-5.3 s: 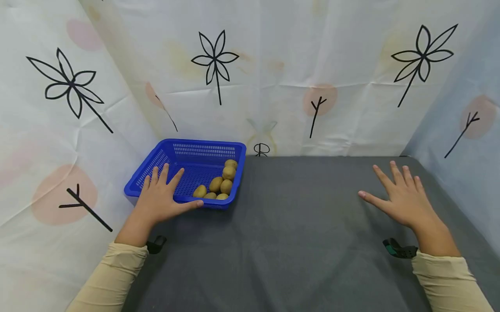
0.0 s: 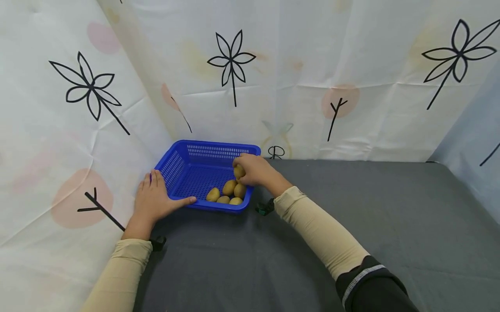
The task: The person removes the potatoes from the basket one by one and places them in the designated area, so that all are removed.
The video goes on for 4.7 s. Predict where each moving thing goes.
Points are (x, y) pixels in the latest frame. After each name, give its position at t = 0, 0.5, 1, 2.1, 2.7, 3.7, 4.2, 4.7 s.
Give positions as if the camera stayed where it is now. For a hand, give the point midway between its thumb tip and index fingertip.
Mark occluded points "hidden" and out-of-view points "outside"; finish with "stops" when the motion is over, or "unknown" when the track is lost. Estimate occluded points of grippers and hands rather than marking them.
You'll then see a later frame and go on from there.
yellow potato: (239, 172) (246, 165) (273, 175) (332, 181) (347, 184) (337, 184) stops
right hand: (235, 173) (243, 167) (269, 177) (329, 183) (345, 185) (341, 179) (311, 173) (268, 175)

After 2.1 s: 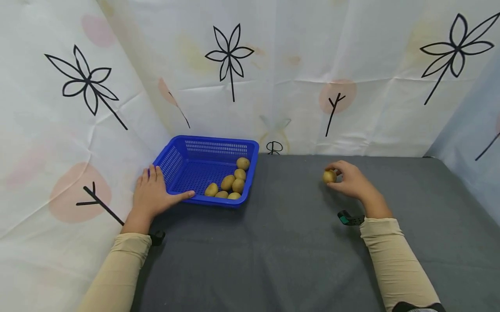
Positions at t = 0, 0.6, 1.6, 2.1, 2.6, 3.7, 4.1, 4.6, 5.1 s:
yellow potato: (330, 176) (344, 179) (334, 180) stops
right hand: (327, 178) (342, 180) (338, 175) (308, 169) (266, 171) (230, 182) (233, 186) stops

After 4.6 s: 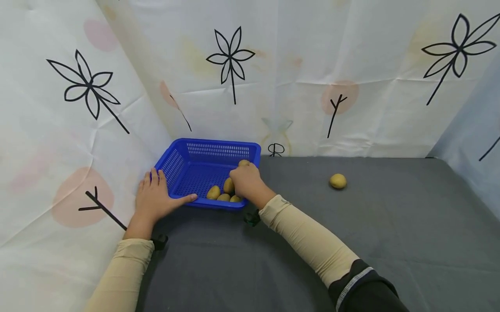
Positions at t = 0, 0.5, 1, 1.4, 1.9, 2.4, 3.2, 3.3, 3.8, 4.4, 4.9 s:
yellow potato: hidden hidden hidden (230, 177) (251, 163) (284, 169) (315, 172) (314, 174) (313, 178) (314, 182) (314, 183)
right hand: (238, 188) (237, 187) (233, 186) (228, 178) (249, 165) (283, 171) (313, 174) (313, 175) (311, 179) stops

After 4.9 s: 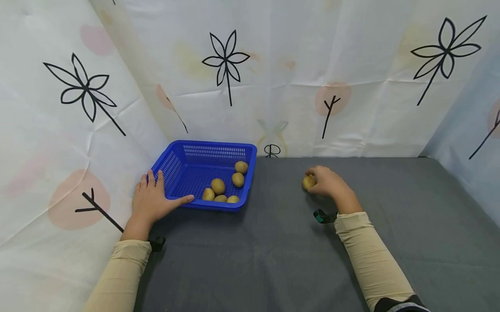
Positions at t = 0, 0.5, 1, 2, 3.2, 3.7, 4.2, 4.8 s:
yellow potato: (238, 179) (238, 179) (238, 179) hidden hidden (228, 181) (220, 171) (248, 168)
right hand: (307, 182) (304, 180) (261, 171) (231, 181) (231, 178) (226, 182) (217, 173) (247, 170)

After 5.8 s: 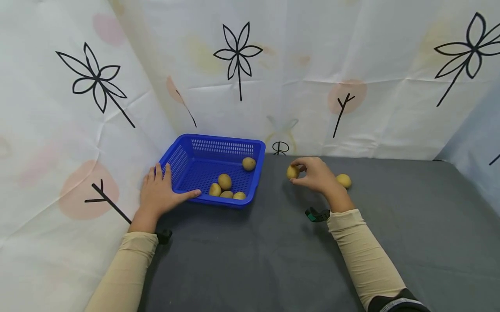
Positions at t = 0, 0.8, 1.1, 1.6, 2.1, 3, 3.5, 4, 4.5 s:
yellow potato: (293, 172) (309, 176) (313, 178) stops
right hand: (290, 174) (306, 178) (310, 178) (311, 181) (307, 181) (311, 177) (286, 171) (250, 164) (240, 161)

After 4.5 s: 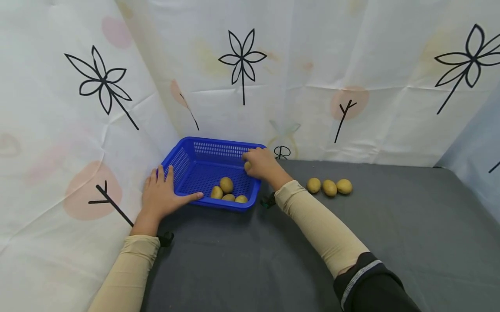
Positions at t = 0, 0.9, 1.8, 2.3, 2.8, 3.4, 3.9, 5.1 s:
yellow potato: (248, 166) hidden hidden hidden hidden hidden hidden (244, 156)
right hand: (243, 164) (243, 170) (244, 171) (245, 173) (245, 175) (245, 175) (247, 176) (239, 158)

